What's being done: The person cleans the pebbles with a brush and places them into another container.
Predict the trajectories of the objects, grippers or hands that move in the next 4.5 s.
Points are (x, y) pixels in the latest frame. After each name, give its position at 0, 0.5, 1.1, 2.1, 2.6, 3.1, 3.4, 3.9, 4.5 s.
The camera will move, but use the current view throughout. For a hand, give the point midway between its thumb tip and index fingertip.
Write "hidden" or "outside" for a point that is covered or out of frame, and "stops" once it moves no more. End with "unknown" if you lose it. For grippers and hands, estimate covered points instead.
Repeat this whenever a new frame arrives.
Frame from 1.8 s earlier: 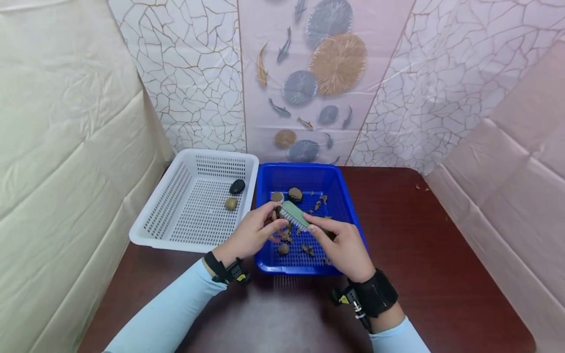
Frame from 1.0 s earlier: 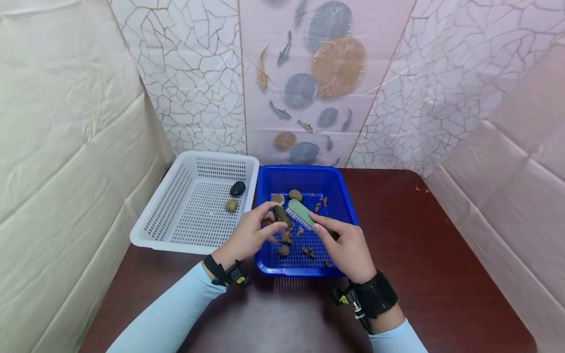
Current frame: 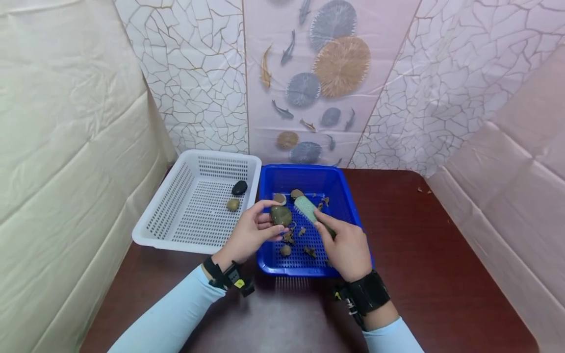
green scrub brush: (315, 218) (320, 214) (329, 218) (333, 218) (340, 212) (350, 215) (348, 215) (348, 215) (331, 218)
olive green pebble: (281, 216) (268, 205) (226, 184) (233, 221) stops
white pebble: (280, 199) (280, 199) (280, 199) (280, 199) hidden hidden hidden (302, 193) (296, 210)
left hand: (288, 215) (276, 204) (237, 182) (242, 206) (297, 192) (299, 194) (295, 202) (309, 189) (298, 204)
right hand: (314, 217) (326, 214) (336, 217) (339, 217) (349, 212) (356, 214) (356, 215) (355, 215) (337, 217)

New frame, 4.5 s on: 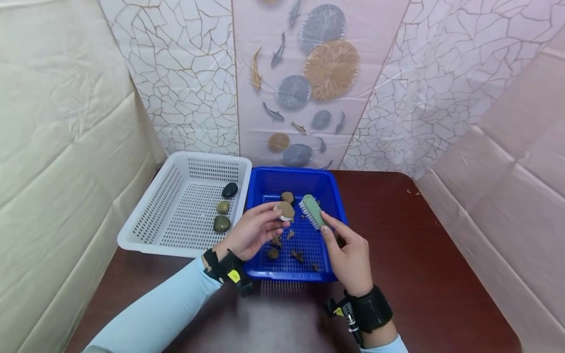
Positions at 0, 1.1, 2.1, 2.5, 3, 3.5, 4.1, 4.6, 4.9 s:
green scrub brush: (320, 220) (314, 219) (307, 219) (306, 220) (306, 219) (307, 219) (307, 219) (310, 221) (306, 223)
left hand: (289, 206) (282, 211) (284, 215) (284, 213) (287, 213) (289, 220) stops
right hand: (327, 219) (320, 220) (313, 217) (312, 218) stops

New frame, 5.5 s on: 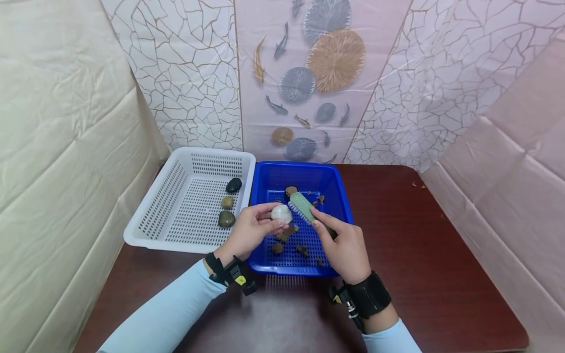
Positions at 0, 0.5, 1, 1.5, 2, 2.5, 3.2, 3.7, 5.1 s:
green scrub brush: (312, 214) (303, 219) (305, 220) (316, 213) (321, 214) (333, 211) (344, 208) (347, 210) (322, 211)
white pebble: (281, 214) (280, 213) (279, 213) (264, 193) (209, 181) (213, 185) (217, 190) stops
dark gray-black pebble: (290, 193) (290, 193) (290, 193) (290, 193) (290, 193) (290, 193) (298, 188) (303, 185) (289, 214)
left hand: (290, 213) (291, 211) (289, 215) (271, 191) (219, 180) (236, 170) (302, 188) (308, 191) (295, 214)
right hand: (315, 216) (315, 216) (311, 218) (320, 211) (327, 213) (339, 210) (350, 209) (353, 211) (323, 211)

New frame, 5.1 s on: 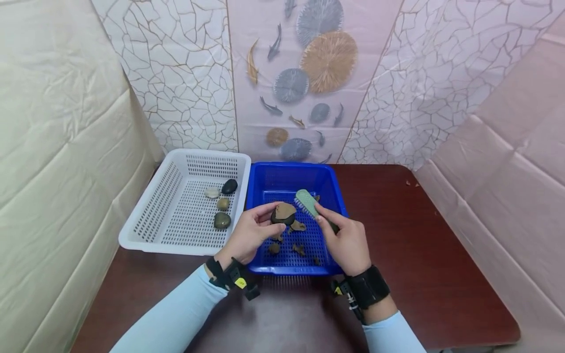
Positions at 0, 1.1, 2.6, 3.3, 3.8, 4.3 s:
green scrub brush: (317, 211) (303, 215) (303, 216) (304, 215) (312, 214) (309, 211)

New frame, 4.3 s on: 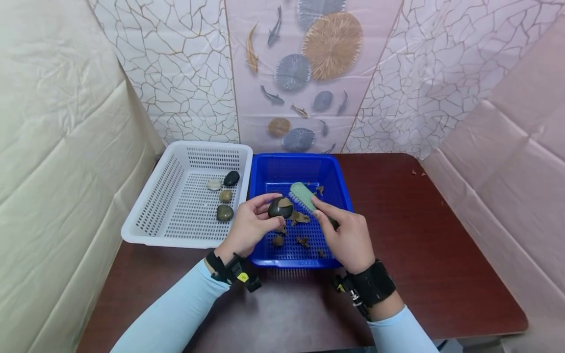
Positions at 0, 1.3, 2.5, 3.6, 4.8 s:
green scrub brush: (313, 204) (311, 204) (312, 203) (326, 209) hidden
dark gray-black pebble: (281, 208) (283, 200) (277, 198) (207, 199) (206, 198)
left hand: (289, 208) (292, 198) (287, 192) (215, 193) unknown
right hand: (316, 206) (317, 205) (316, 202) (331, 217) unknown

